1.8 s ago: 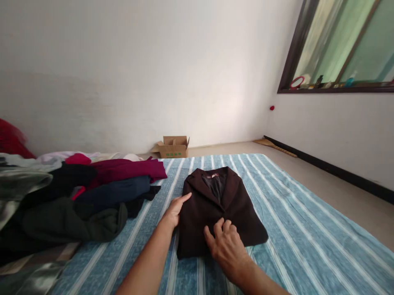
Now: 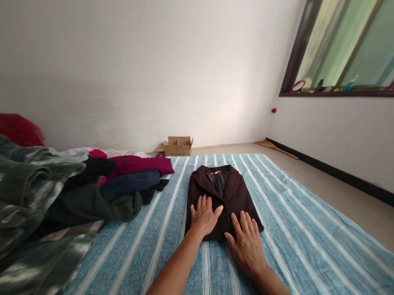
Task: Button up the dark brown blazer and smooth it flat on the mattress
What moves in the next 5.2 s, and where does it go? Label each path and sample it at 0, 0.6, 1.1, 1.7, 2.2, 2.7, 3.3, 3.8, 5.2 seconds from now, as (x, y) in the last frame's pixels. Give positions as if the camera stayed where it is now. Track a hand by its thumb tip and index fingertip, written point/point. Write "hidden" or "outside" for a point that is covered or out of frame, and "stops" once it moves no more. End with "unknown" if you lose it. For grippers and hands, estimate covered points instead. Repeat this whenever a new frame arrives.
left hand: (220, 206)/(209, 197) (220, 208)/(210, 198) (216, 210)/(209, 201) (191, 176)/(192, 178) (195, 175)/(193, 173) (195, 176)/(197, 174) (195, 171)/(194, 173) (191, 169)/(193, 170) (231, 170)/(232, 171)
right hand: (227, 235)/(233, 216) (230, 198)/(228, 195) (224, 202)/(220, 201) stops

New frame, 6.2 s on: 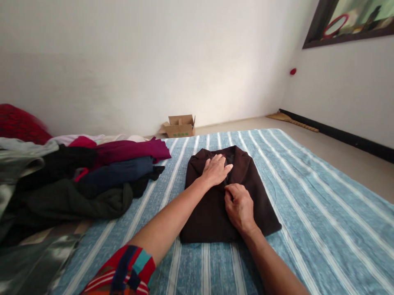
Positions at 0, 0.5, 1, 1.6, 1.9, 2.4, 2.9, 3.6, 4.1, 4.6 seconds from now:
left hand: (231, 165)/(227, 163) (225, 182)/(222, 175) (228, 195)/(225, 184) (230, 197)/(226, 187) (231, 198)/(227, 188) (200, 211)/(197, 199) (190, 227)/(186, 215) (192, 228)/(183, 234) (193, 226)/(182, 232) (194, 227)/(190, 222)
right hand: (229, 192)/(223, 191) (230, 191)/(224, 190) (264, 186)/(260, 183) (271, 217)/(271, 204) (268, 216)/(271, 209) (268, 215)/(270, 218) (277, 216)/(277, 212) (275, 215)/(281, 219) stops

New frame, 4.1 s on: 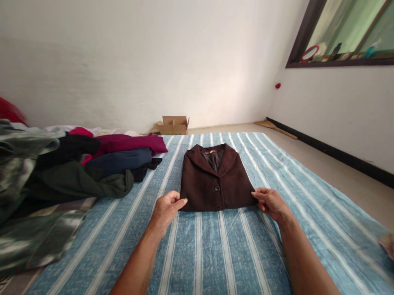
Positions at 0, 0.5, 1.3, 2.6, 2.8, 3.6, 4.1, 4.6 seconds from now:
left hand: (188, 199)/(178, 204) (189, 199)/(185, 198) (185, 199)/(180, 206) (234, 203)/(231, 192) (238, 210)/(234, 194) (220, 189)/(227, 184) (216, 180)/(219, 182) (214, 179)/(215, 183)

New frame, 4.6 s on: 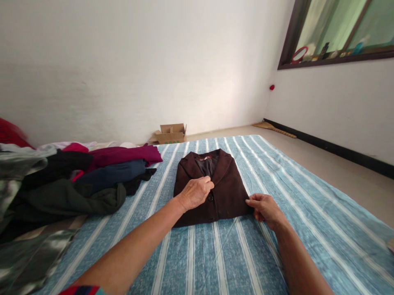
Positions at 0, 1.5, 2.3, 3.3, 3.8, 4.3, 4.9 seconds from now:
left hand: (208, 188)/(210, 193) (210, 188)/(207, 189) (247, 199)/(248, 201) (243, 193)/(245, 194) stops

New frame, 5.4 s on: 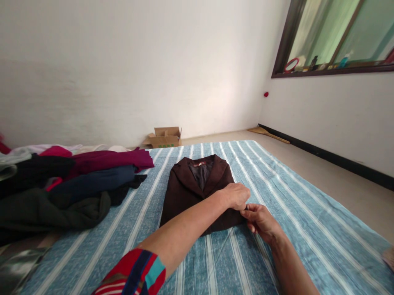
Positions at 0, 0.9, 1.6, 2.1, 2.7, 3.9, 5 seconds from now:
left hand: (243, 208)/(242, 204) (240, 199)/(242, 198) (241, 196)/(241, 195) (242, 198)/(241, 198) (236, 197)/(231, 189) (235, 201)/(230, 192) (224, 216)/(220, 202)
right hand: (240, 212)/(246, 216) (241, 214)/(246, 219) (242, 212)/(246, 215) (242, 211)/(242, 212) (244, 211)/(243, 208) (246, 214)/(248, 212) (233, 214)/(230, 208)

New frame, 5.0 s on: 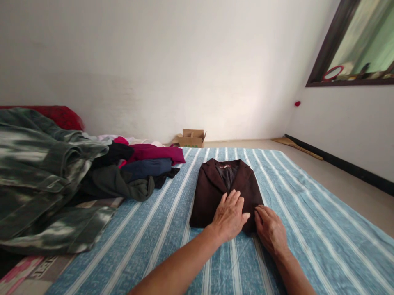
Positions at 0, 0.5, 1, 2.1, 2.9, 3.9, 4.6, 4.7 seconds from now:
left hand: (249, 214)/(245, 200) (248, 219)/(243, 202) (247, 219)/(243, 202) (240, 214)/(241, 200) (241, 181)/(244, 181) (233, 175)/(231, 174) (236, 175)/(235, 176) (237, 178)/(236, 177)

